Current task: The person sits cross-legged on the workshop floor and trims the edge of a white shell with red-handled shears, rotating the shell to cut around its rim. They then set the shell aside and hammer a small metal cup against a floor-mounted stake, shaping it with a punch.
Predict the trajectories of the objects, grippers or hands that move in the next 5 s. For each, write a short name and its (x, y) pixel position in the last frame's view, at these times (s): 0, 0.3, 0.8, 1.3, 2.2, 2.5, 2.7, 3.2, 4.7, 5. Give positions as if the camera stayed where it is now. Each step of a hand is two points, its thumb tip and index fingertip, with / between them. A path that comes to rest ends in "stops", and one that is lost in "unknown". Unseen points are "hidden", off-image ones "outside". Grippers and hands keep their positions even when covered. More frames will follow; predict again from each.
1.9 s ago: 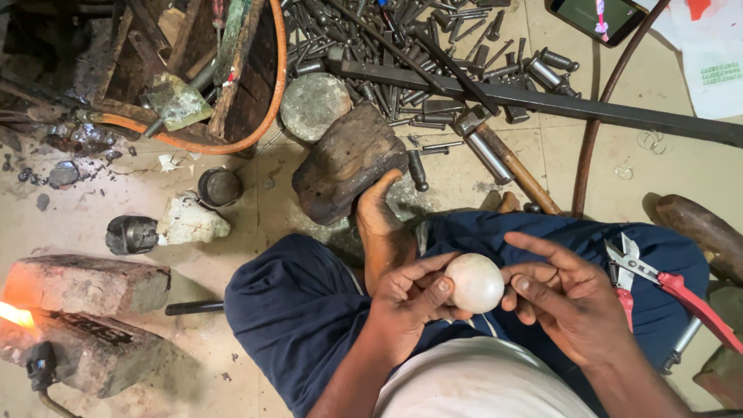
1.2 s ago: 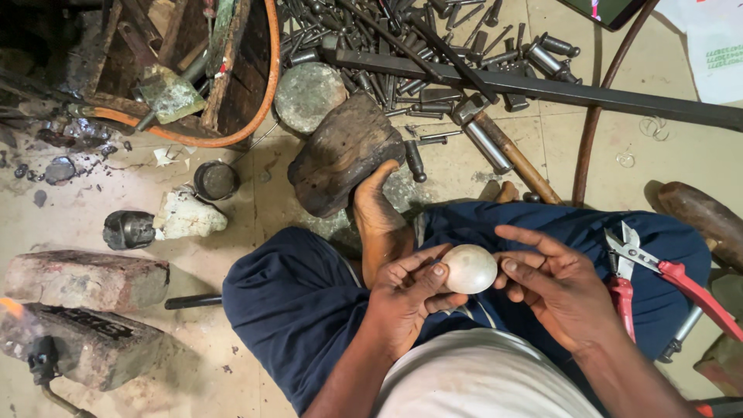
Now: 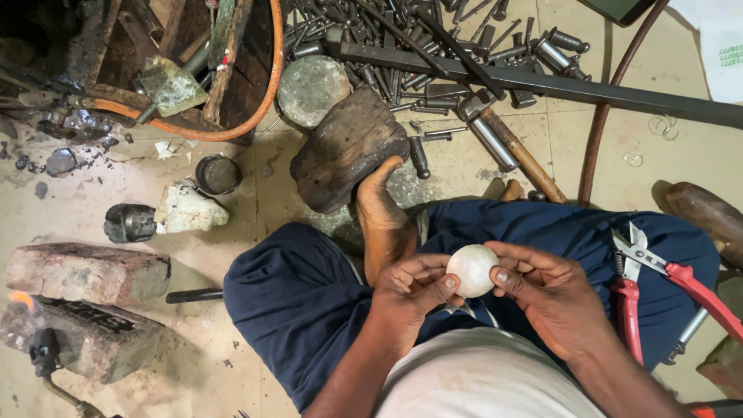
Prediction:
small silvery-white metal cup: (472, 271) (477, 275) (474, 268) (462, 267) (324, 264) (247, 229) (260, 203) (289, 165) (239, 201) (390, 306)
red-handled shears: (650, 271) (650, 271) (650, 271) (632, 265) hidden hidden hidden hidden hidden (683, 390)
long steel tweezers: hidden hidden hidden (569, 314) (569, 314) (569, 314) (569, 314) hidden hidden (526, 331)
left hand: (454, 279)/(460, 265) (454, 279)/(461, 269) (450, 277)/(458, 249) (465, 298)/(455, 233) (320, 253)/(323, 249) (241, 231)/(234, 219) (250, 200)/(247, 194) (275, 161)/(279, 162) (239, 199)/(237, 201) (386, 284)/(388, 284)
right hand: (499, 277)/(489, 250) (510, 270)/(496, 252) (501, 285)/(495, 269) (579, 263)/(629, 214) (656, 353)/(683, 344) (646, 273)/(676, 261) (638, 225)/(665, 205) (488, 172)/(500, 130) (505, 295)/(500, 268) (548, 345)/(569, 316)

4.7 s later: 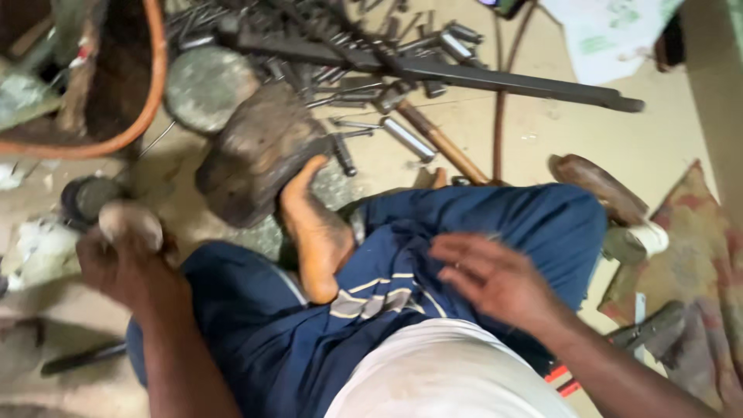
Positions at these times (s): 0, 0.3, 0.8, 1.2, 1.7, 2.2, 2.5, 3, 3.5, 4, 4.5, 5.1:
small silvery-white metal cup: (130, 226) (335, 313) (302, 292) (198, 219) (245, 148) (242, 149) (243, 149) (247, 150) (250, 149) (249, 150) (245, 151) (257, 146)
thick steel doming punch: hidden hidden hidden hidden (457, 116) (246, 129) (242, 119) (252, 127) (273, 121) (260, 129) (267, 126) (255, 129)
left hand: (129, 223)/(127, 227) (327, 291)/(329, 290) (293, 290)/(290, 280) (171, 218)/(170, 213) (229, 137)/(221, 134) (268, 170)/(221, 128) (266, 171)/(231, 132) (269, 169)/(228, 134) (271, 171)/(230, 135) (270, 169)/(230, 131) (236, 145)/(215, 126) (229, 132)/(235, 137)
right hand: (446, 279)/(438, 253) (488, 318)/(502, 287) (583, 309)/(602, 296) (527, 213)/(546, 193) (446, 124)/(464, 85) (253, 136)/(239, 100) (243, 134)/(237, 93) (253, 140)/(239, 116) (269, 132)/(272, 107) (259, 141)/(251, 116) (271, 139)/(268, 102) (258, 139)/(253, 106)

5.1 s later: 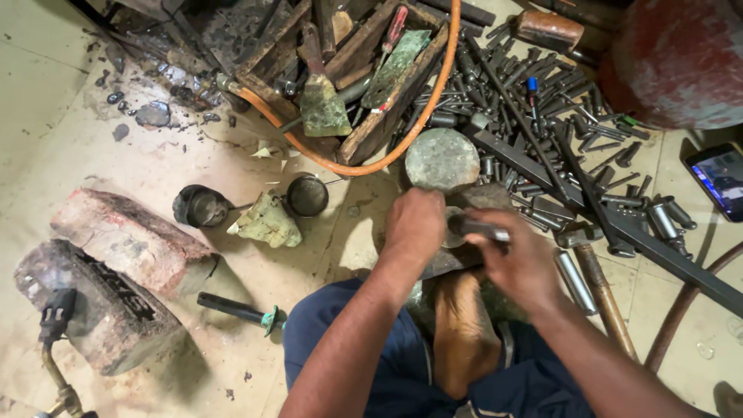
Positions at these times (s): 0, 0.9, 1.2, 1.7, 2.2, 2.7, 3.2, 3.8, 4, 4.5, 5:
thick steel doming punch: (479, 229) (477, 222) (483, 220) (485, 224) (489, 221) (483, 220) (513, 227) (485, 218) stops
left hand: (438, 206)/(438, 210) (435, 228)/(425, 216) (438, 233)/(431, 227) (440, 238)/(432, 228) (442, 235)/(432, 231) (447, 231)/(433, 230) (440, 205)/(431, 196) (436, 225)/(429, 214) (438, 228)/(427, 217) stops
right hand: (475, 235)/(492, 214) (472, 230)/(493, 206) (476, 232)/(484, 208) (479, 234)/(487, 209) (476, 232)/(485, 213) (472, 229)/(483, 207) (500, 234)/(525, 211) (473, 225)/(484, 203) (472, 222)/(489, 201) (470, 225)/(486, 203) (478, 225)/(490, 201)

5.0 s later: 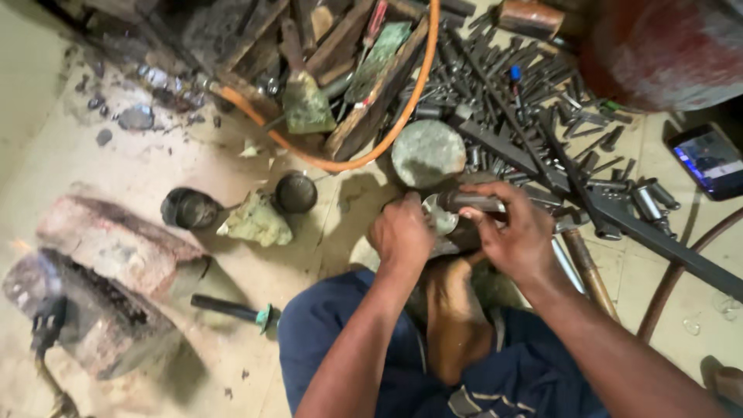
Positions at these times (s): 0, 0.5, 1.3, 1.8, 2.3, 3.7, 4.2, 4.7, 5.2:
thick steel doming punch: (474, 203) (468, 210) (455, 212) (457, 214) (514, 201) (470, 199) (468, 196) (461, 211) (464, 205)
left hand: (427, 217)/(416, 212) (429, 225)/(419, 216) (430, 218)/(419, 216) (429, 219)/(419, 213) (428, 205)/(418, 184) (433, 222)/(418, 215) (428, 222)/(418, 214) (424, 228)/(413, 226) (424, 196)/(421, 192)
right hand: (464, 213)/(474, 190) (459, 221)/(469, 197) (460, 217)/(457, 199) (459, 219)/(460, 195) (495, 205)/(518, 178) (457, 210)/(467, 183) (454, 208)/(466, 180) (459, 221)/(456, 193) (459, 220)/(457, 189)

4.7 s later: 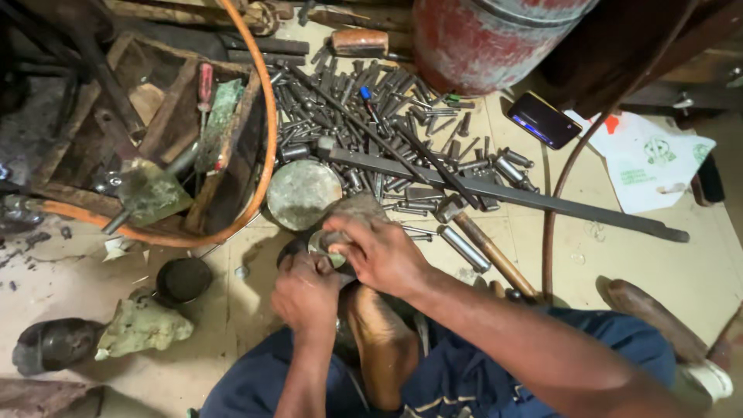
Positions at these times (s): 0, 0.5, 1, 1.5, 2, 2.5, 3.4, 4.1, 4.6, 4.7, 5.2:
thick steel doming punch: (338, 239) (342, 231) (339, 238) (341, 241) (341, 237) (339, 236) (342, 234) (344, 225) (342, 226) (345, 228) (346, 231)
left hand: (324, 261)/(313, 263) (315, 229)/(313, 226) (318, 244)/(308, 239) (319, 246)/(310, 243) (323, 248)/(313, 248) (327, 250)/(316, 252) (318, 235)/(311, 225) (326, 254)/(317, 247) (332, 250)/(320, 252) (333, 249)/(321, 253) (324, 236)/(314, 238)
right hand: (342, 248)/(325, 226) (344, 246)/(331, 219) (339, 240)/(336, 213) (345, 245)/(340, 218) (342, 241)/(337, 218) (343, 245)/(336, 217) (344, 242)/(328, 216) (345, 232)/(341, 207) (343, 232)/(340, 206) (343, 235)/(338, 208) (344, 239)/(337, 208)

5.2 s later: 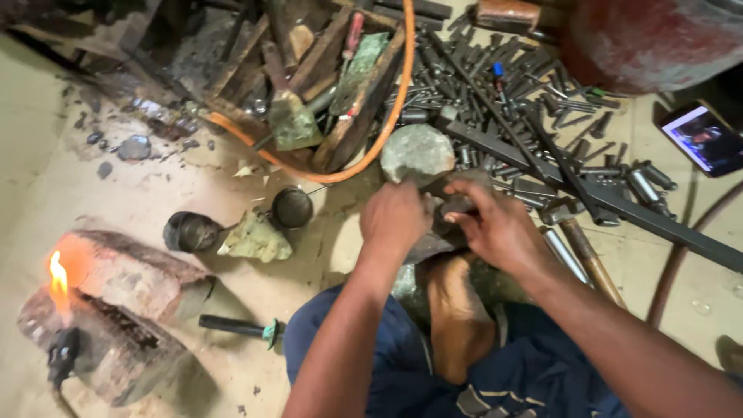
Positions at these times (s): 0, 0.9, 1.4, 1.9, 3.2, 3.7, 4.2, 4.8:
left hand: (424, 206)/(413, 206) (422, 221)/(413, 217) (431, 229)/(421, 229) (414, 211)/(407, 203) (415, 226)/(415, 196) (421, 233)/(417, 185) (450, 241)/(432, 197) (441, 238)/(431, 199)

